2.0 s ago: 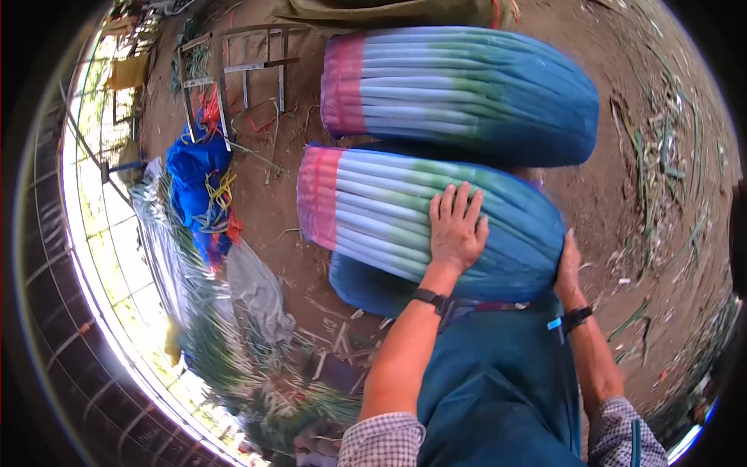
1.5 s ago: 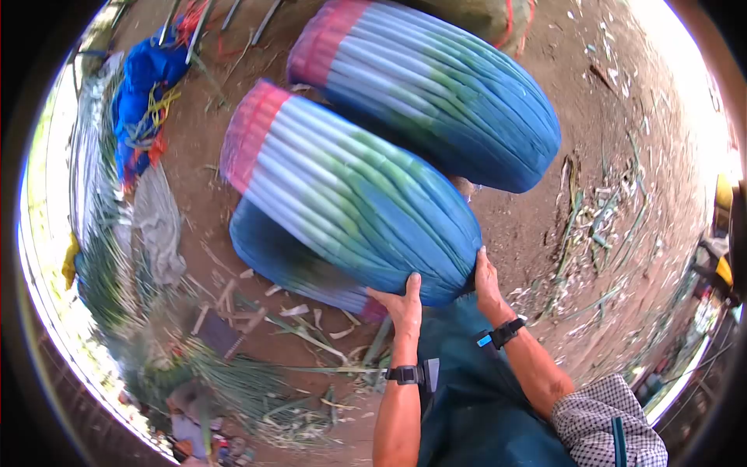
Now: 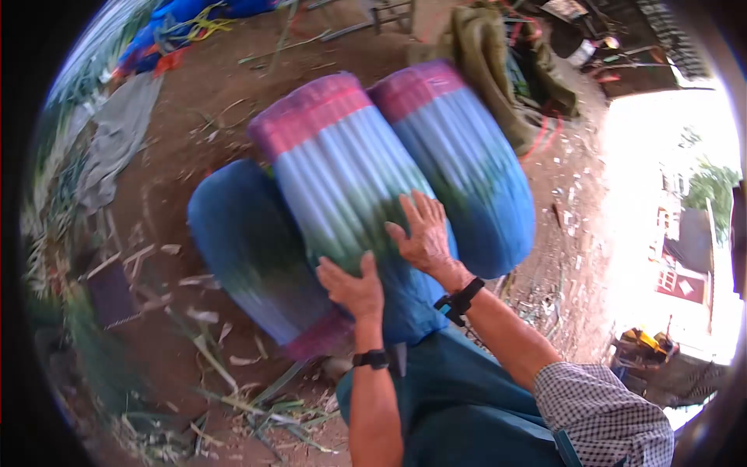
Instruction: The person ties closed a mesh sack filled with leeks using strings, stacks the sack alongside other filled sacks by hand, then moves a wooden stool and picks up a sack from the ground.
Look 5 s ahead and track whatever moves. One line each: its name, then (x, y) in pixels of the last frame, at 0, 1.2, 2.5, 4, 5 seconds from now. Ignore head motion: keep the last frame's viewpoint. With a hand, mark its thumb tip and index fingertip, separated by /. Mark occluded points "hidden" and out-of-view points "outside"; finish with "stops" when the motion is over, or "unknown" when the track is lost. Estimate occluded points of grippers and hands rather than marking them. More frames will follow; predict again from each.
blue mesh sack of leeks with a pink band: (355, 201) (366, 227) stops
left hand: (368, 255)/(321, 258) (346, 442)/(349, 441) outside outside outside
right hand: (393, 225)/(407, 196) (478, 360)/(480, 361) (500, 389)/(500, 385) (506, 389)/(508, 381) (518, 334)/(529, 327)

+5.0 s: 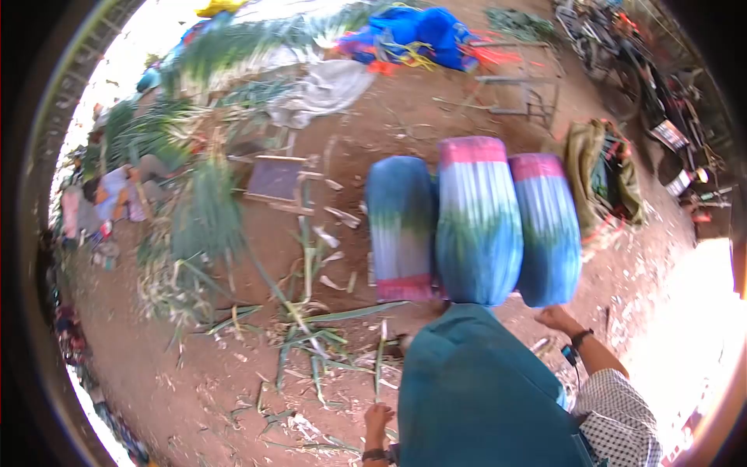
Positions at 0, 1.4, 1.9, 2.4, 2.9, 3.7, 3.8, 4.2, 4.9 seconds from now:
blue mesh sack of leeks with a pink band: (479, 224) (475, 215) (481, 213) (478, 220) (482, 222) (488, 219) (487, 218) (488, 219) (492, 213)
left hand: (385, 405)/(388, 406) (462, 264)/(435, 256) (454, 253)/(435, 247) (453, 253)/(435, 250) (457, 274)/(440, 266) (459, 278)/(441, 267) (458, 277)/(441, 267) (456, 273)/(440, 266) (454, 210)/(440, 215)
right hand: (536, 318)/(545, 321) (422, 233)/(427, 231) (408, 228)/(413, 225) (407, 245)/(410, 241) (429, 253)/(431, 253) (426, 228)/(429, 225) (435, 219)/(439, 216) (456, 175)/(464, 169) (442, 172)/(449, 155)

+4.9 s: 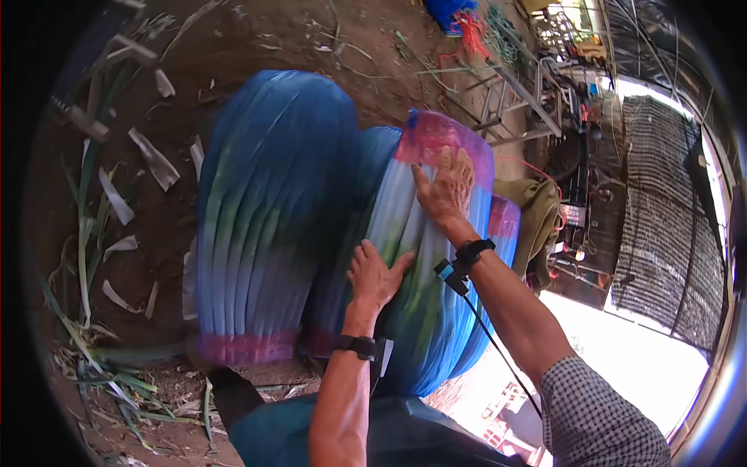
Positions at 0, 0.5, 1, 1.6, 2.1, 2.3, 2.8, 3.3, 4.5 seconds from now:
blue mesh sack of leeks with a pink band: (427, 251) (425, 254) (413, 265) (409, 273) (404, 266) stops
left hand: (410, 256)/(361, 240) (407, 242)/(367, 228) (362, 413)/(345, 399) (252, 459)/(240, 448) outside outside unknown
right hand: (416, 168)/(448, 145) (411, 224)/(440, 194) (460, 231)/(476, 210) (448, 282)/(467, 266) (458, 371)/(453, 372) (410, 424)/(407, 425) outside (291, 427)/(277, 437) (127, 387)/(108, 355)

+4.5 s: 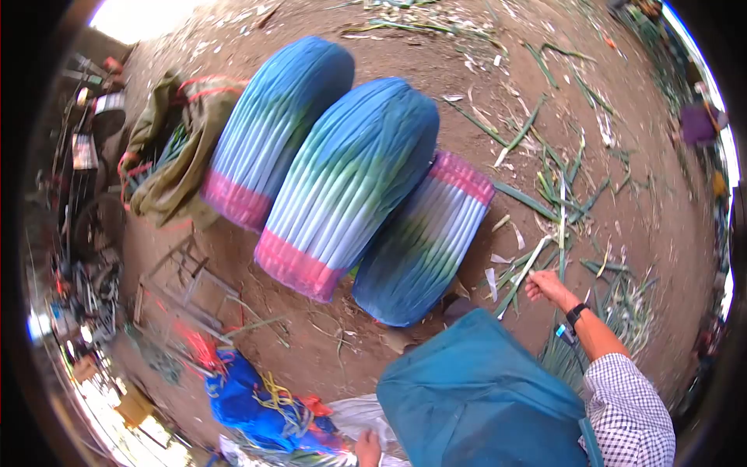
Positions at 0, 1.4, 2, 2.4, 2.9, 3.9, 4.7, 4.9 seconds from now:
blue mesh sack of leeks with a pink band: (348, 187) (348, 172) (351, 166) (353, 164) (363, 171) (363, 180) (367, 186) (370, 189)
left hand: (374, 433)/(370, 429) (400, 183)/(418, 163) (415, 192)/(426, 173) (419, 190)/(429, 176) (416, 187)/(429, 172) (301, 192)/(284, 186) (261, 226)/(253, 229) (258, 235)/(279, 242)
right hand: (532, 272)/(529, 282) (405, 213)/(393, 217) (400, 208)/(391, 212) (405, 210)/(394, 209) (419, 240)/(406, 244) (410, 164)/(409, 176) (420, 172)/(417, 182) (422, 176)/(424, 190)

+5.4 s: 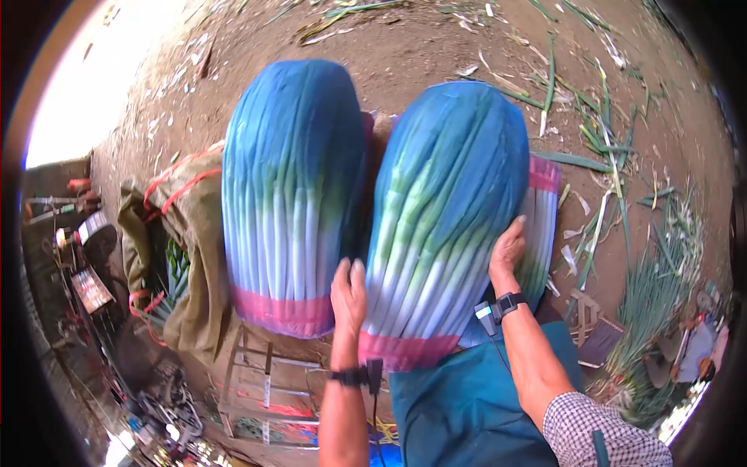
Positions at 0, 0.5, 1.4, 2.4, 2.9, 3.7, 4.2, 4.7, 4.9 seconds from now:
blue mesh sack of leeks with a pink band: (444, 224) (427, 208) (409, 197) (432, 214) (415, 213) (397, 240) (423, 215) (438, 211) (442, 217)
left hand: (357, 268)/(350, 263) (371, 225)/(377, 228) (340, 219)/(334, 218) (378, 223)/(348, 212) (383, 225)/(344, 218) (403, 253)/(360, 236) (420, 245)/(383, 221) (459, 235)/(428, 202) (460, 256)/(439, 220)
right hand: (521, 217)/(508, 223) (511, 226)/(485, 228) (477, 226)/(459, 229) (470, 178)/(471, 152) (357, 162)/(353, 142) (356, 164)/(352, 147) (535, 282)/(532, 293) (540, 336)/(533, 343) (516, 379)/(509, 384)

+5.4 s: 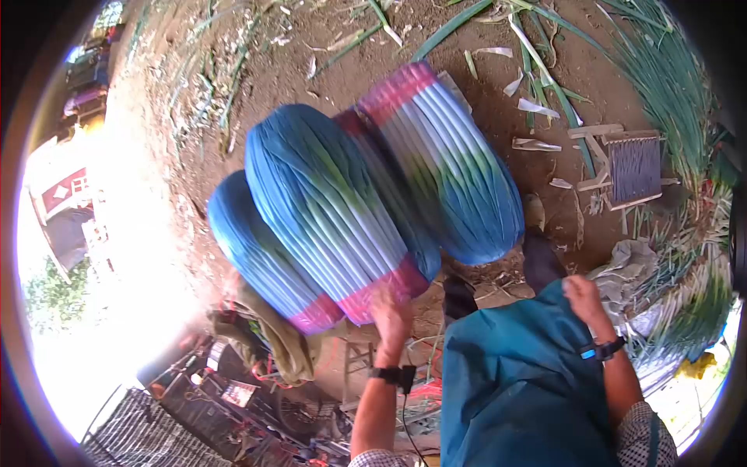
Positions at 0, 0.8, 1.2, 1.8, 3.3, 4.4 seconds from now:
blue mesh sack of leeks with a pink band: (331, 212) (339, 218) (351, 220) (376, 218) (407, 263) (465, 295)
left hand: (407, 301)/(389, 286) (341, 242)/(297, 244) (339, 245)/(298, 241) (369, 219)/(343, 199) (449, 309)/(453, 298) (489, 294)/(485, 287)
right hand: (568, 285)/(566, 286) (535, 412)/(534, 417) (509, 422)/(509, 427) (514, 400)/(509, 406) (490, 419)/(484, 421) (494, 426)/(487, 428)

